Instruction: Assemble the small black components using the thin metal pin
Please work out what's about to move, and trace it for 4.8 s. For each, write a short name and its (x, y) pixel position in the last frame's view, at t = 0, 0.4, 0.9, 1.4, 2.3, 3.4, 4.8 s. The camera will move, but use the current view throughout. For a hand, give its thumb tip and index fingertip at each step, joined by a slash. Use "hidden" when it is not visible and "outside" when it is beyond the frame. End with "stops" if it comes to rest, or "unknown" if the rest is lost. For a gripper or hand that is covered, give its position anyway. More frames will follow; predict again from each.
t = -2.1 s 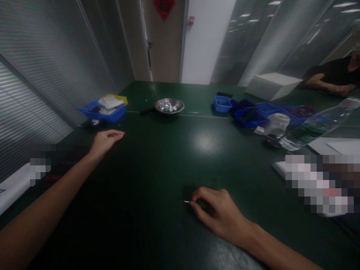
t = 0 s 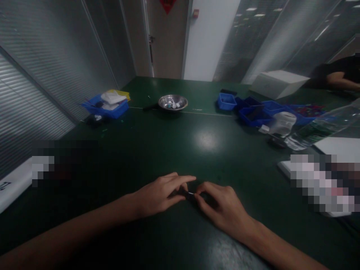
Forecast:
small black plastic housing: (182, 193) (174, 176) (121, 131) (120, 132) (120, 132) hidden (177, 192)
left hand: (185, 200)/(197, 180) (170, 175)/(179, 174) (121, 134)/(121, 129) (119, 137)/(113, 134) (117, 129)/(118, 126) (124, 133)/(121, 130) (183, 199)/(184, 194)

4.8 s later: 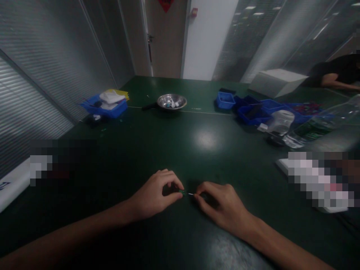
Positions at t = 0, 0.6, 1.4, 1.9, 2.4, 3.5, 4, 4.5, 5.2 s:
thin metal pin: (192, 194) (193, 196) (193, 197) (198, 184) stops
small black plastic housing: (176, 190) (178, 193) (180, 194) (184, 199) (155, 151) (118, 133) stops
tiny green circuit board: (183, 191) (184, 194) (187, 196) (194, 194) (156, 146) hidden hidden hidden hidden
left hand: (182, 197)/(182, 193) (184, 200)/(185, 194) (185, 202)/(187, 196) (187, 209)/(191, 202) (153, 155)/(157, 150) (113, 133)/(113, 132) (118, 132)/(118, 129) stops
right hand: (197, 198)/(197, 200) (199, 200)/(199, 202) (200, 200)/(199, 202) (204, 188)/(204, 191) stops

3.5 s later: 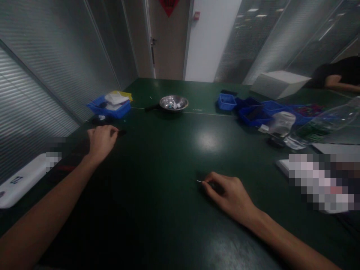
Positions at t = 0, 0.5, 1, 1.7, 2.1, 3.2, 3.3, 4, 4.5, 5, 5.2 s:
thin metal pin: (200, 181) (200, 181) (200, 182) (200, 182) (200, 182) (199, 181) (199, 181) (198, 187) (193, 190) stops
small black plastic housing: (121, 133) (121, 132) (121, 132) (121, 132) (121, 134) (124, 135) (124, 135) (182, 185) (181, 187) stops
left hand: (117, 132)/(117, 131) (123, 132)/(122, 129) (122, 132)/(122, 128) (122, 132)/(122, 129) (123, 133)/(125, 131) (127, 133)/(126, 127) (127, 133)/(126, 127) (180, 187)/(190, 176) (182, 194)/(193, 175) stops
right hand: (205, 184)/(205, 187) (205, 184)/(205, 187) (205, 185)/(205, 187) (205, 185)/(204, 187) (205, 185)/(204, 187) (205, 185)/(204, 187) (205, 185)/(204, 187) (203, 190)/(202, 191) (199, 193)/(198, 194) stops

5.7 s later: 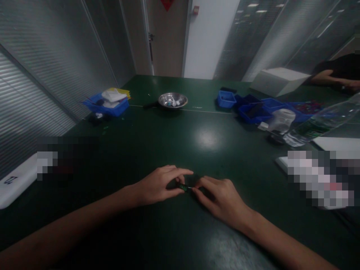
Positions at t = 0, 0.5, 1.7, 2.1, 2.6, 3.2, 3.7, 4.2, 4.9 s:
thin metal pin: (191, 187) (190, 191) (191, 194) stops
small black plastic housing: (181, 186) (181, 186) (155, 146) (121, 132) stops
tiny green circuit board: (185, 187) (190, 177) hidden hidden hidden hidden hidden hidden hidden
left hand: (183, 193)/(194, 174) (182, 194)/(193, 175) (154, 149)/(160, 136) (121, 131)/(120, 119) (112, 132)/(118, 130) (115, 127)/(117, 128) (117, 127)/(119, 128) (118, 128)/(117, 126) (123, 129)/(123, 127)
right hand: (196, 190)/(196, 193) (196, 194)/(195, 195) (197, 197)/(196, 198) stops

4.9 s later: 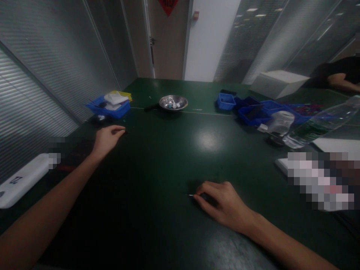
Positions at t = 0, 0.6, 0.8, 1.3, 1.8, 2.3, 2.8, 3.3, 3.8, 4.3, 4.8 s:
small black plastic housing: (123, 133) hidden hidden hidden hidden hidden hidden (152, 142) (181, 189) (182, 190) (185, 194)
tiny green circuit board: hidden hidden hidden hidden hidden hidden hidden (154, 142) (185, 190) (185, 191) (186, 186)
left hand: (124, 131)/(124, 129) (124, 134)/(123, 131) (124, 134)/(123, 131) (122, 132)/(123, 131) (121, 133)/(121, 129) (122, 131)/(123, 128) (122, 132)/(124, 129) (150, 145)/(152, 134) (181, 195)/(193, 176) (183, 197)/(194, 178) (188, 203)/(197, 178)

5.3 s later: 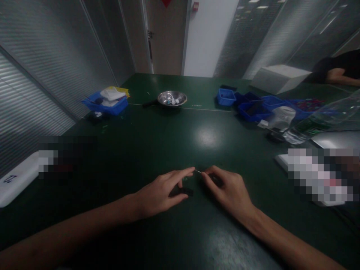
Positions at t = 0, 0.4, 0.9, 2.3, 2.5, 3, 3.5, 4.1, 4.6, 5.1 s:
thin metal pin: (199, 172) (198, 173) (198, 174) (198, 174) (198, 174) (198, 174) (195, 181) (191, 188) (191, 186) (189, 190)
small black plastic housing: (186, 191) (185, 185) (123, 130) (120, 129) (120, 130) (122, 129) (180, 180) (181, 185) stops
tiny green circuit board: (186, 178) hidden hidden hidden hidden hidden (183, 179) (186, 187) stops
left hand: (186, 199)/(195, 170) (182, 189)/(188, 181) (125, 133)/(125, 130) (120, 130)/(119, 127) (120, 129)/(120, 126) (125, 130)/(126, 130) (179, 181)/(184, 181) (184, 191)/(185, 186) (184, 195)/(192, 179) (184, 194)/(192, 178)
right hand: (204, 175)/(204, 180) (204, 175)/(203, 180) (203, 177)/(203, 181) (203, 178)/(203, 182) (204, 178)/(203, 182) (204, 178)/(203, 182) (200, 183)/(200, 187) (196, 190)/(196, 193) (196, 189)/(197, 193) (194, 192)/(194, 195)

